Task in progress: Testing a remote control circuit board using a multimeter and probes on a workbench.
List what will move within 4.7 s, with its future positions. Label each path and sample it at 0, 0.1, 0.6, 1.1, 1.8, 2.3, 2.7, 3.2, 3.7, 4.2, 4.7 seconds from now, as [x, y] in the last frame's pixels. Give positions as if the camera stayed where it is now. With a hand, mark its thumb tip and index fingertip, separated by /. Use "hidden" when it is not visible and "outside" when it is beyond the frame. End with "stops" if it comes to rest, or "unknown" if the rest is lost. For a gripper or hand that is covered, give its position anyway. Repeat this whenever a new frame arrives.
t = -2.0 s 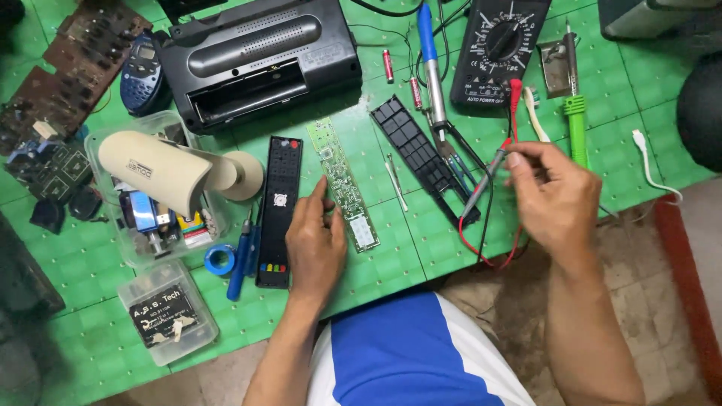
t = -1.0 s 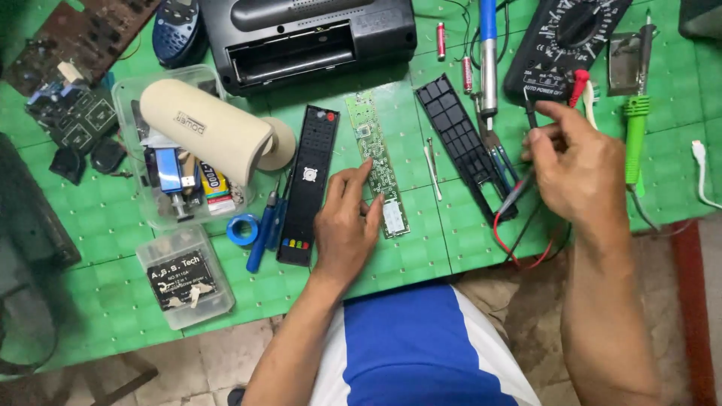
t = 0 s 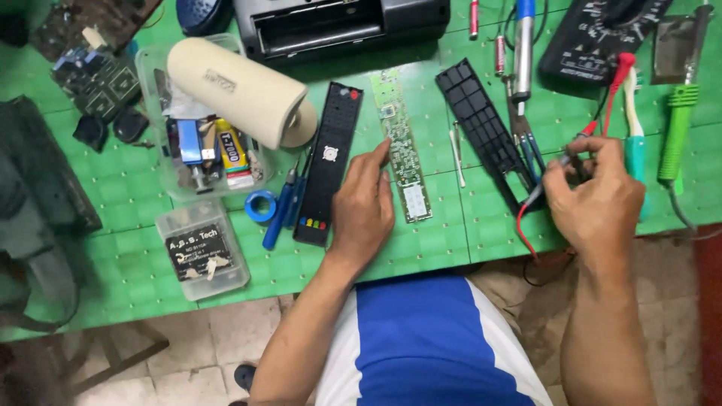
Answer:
red and grey multimeter probe: [553, 173] [556, 174] [585, 193] [437, 264] [364, 267] [353, 240] [357, 246] [365, 243] [378, 254] stops
black multimeter probe: [579, 167] [582, 170] [612, 202] [466, 273] [486, 217] [482, 205] [495, 209] stops
left hand: [382, 173]/[387, 143] [382, 173]/[386, 142] [386, 174]/[387, 142] [426, 252]/[422, 244] [386, 244]/[383, 225] [382, 231]/[388, 219] [386, 235]/[391, 220] [394, 231]/[398, 218] [402, 236]/[407, 224] stops
right hand: [558, 166]/[576, 149] [567, 169]/[568, 152] [586, 192]/[588, 180] [436, 283]/[452, 269] [490, 223]/[467, 203] [484, 198]/[480, 190] [484, 200]/[479, 191] [473, 200]/[472, 194] stops

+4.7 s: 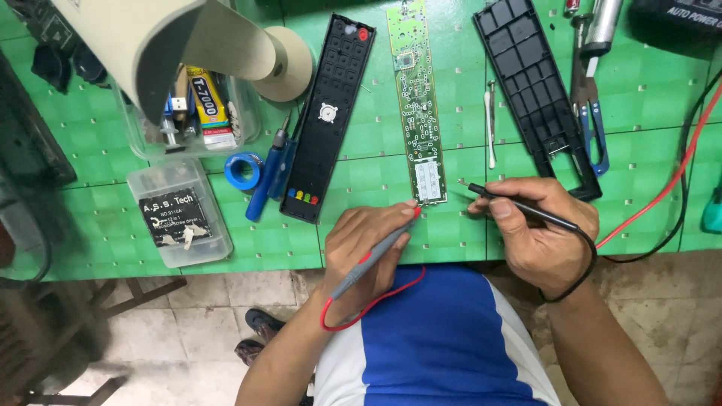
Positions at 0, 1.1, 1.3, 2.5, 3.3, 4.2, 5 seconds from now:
red and grey multimeter probe: [372, 256] [368, 249] [369, 260] [403, 287] [403, 283] stops
black multimeter probe: [521, 208] [501, 214] [491, 220] [485, 214] [531, 219] outside outside
left hand: [405, 232]/[411, 215] [402, 228]/[410, 213] [403, 237]/[408, 221] [422, 245]/[431, 226] [425, 245]/[432, 224] stops
right hand: [495, 194]/[493, 185] [477, 204]/[473, 190] [469, 214]/[462, 196] [462, 203]/[453, 191] [514, 217]/[494, 190] outside outside

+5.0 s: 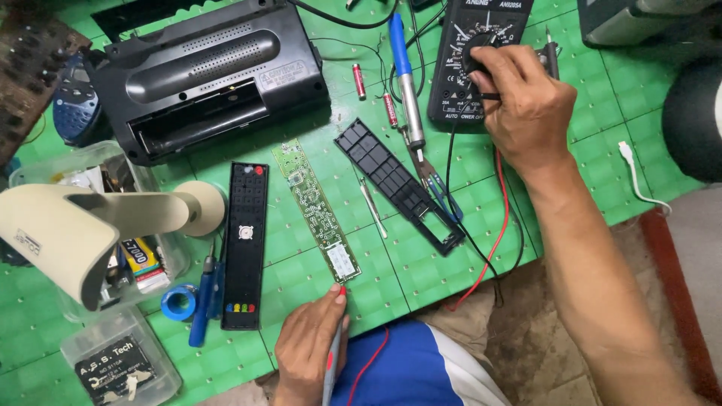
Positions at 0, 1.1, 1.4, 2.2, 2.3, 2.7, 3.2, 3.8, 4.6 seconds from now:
black multimeter probe: [496, 96] [501, 89] [503, 86] [505, 84] [505, 82] [511, 85] [513, 216] [396, 293] [391, 295]
right hand: [475, 61]/[476, 51] [469, 64]/[476, 54] [466, 63]/[477, 53] [466, 62]/[478, 52] [466, 61]/[479, 52] [464, 71]/[479, 47] [533, 209]/[498, 183] [375, 290]/[378, 281] [369, 291]/[372, 283]

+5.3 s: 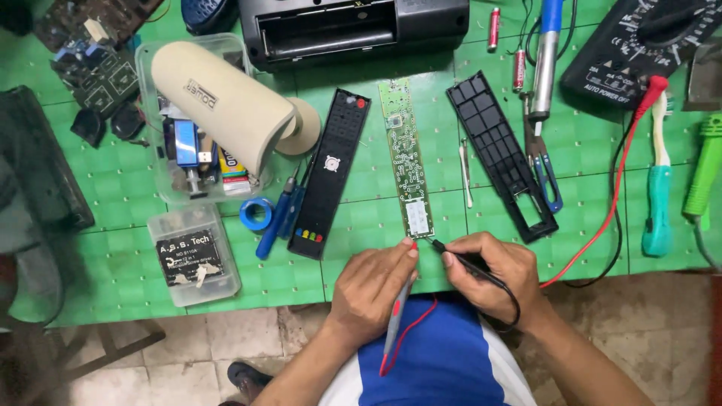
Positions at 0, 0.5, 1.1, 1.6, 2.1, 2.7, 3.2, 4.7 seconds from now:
black multimeter probe: [467, 264] [470, 192] [454, 182] [452, 182] [451, 182] [446, 192] [447, 189] [448, 187]
right hand: [446, 257]/[451, 248] [449, 177]/[455, 172] [434, 170]/[440, 168] [432, 171]/[438, 169] [432, 172]/[438, 170] [431, 180]/[436, 173] stops

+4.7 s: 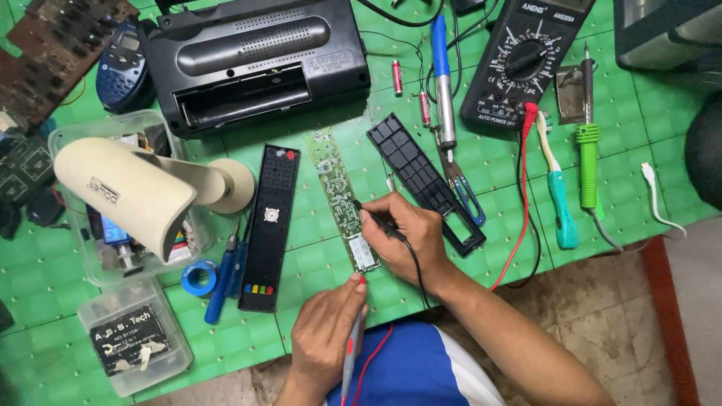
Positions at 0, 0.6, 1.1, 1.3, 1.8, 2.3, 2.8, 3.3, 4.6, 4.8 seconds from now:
black multimeter probe: [380, 221] [383, 227] [367, 242] [366, 242] [365, 241] [366, 240] [366, 239] [368, 238] [377, 224] [377, 223]
right hand: [363, 216]/[366, 210] [366, 217]/[368, 211] [351, 225]/[353, 225] [350, 226]/[352, 226] [349, 227]/[349, 224] [352, 224]/[354, 223] [353, 223]/[354, 221] [351, 224]/[352, 221] [363, 214]/[364, 210] [363, 214]/[364, 210]

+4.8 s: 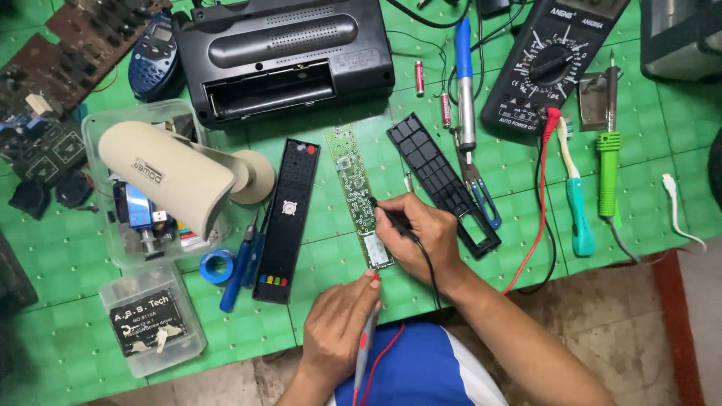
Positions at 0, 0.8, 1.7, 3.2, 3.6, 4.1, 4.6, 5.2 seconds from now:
black multimeter probe: [395, 221] [413, 200] [380, 185] stops
right hand: [381, 211]/[383, 207] [396, 189]/[403, 182] [359, 176]/[364, 176] [356, 176]/[361, 176] [357, 176]/[361, 177] [360, 176]/[366, 176] stops

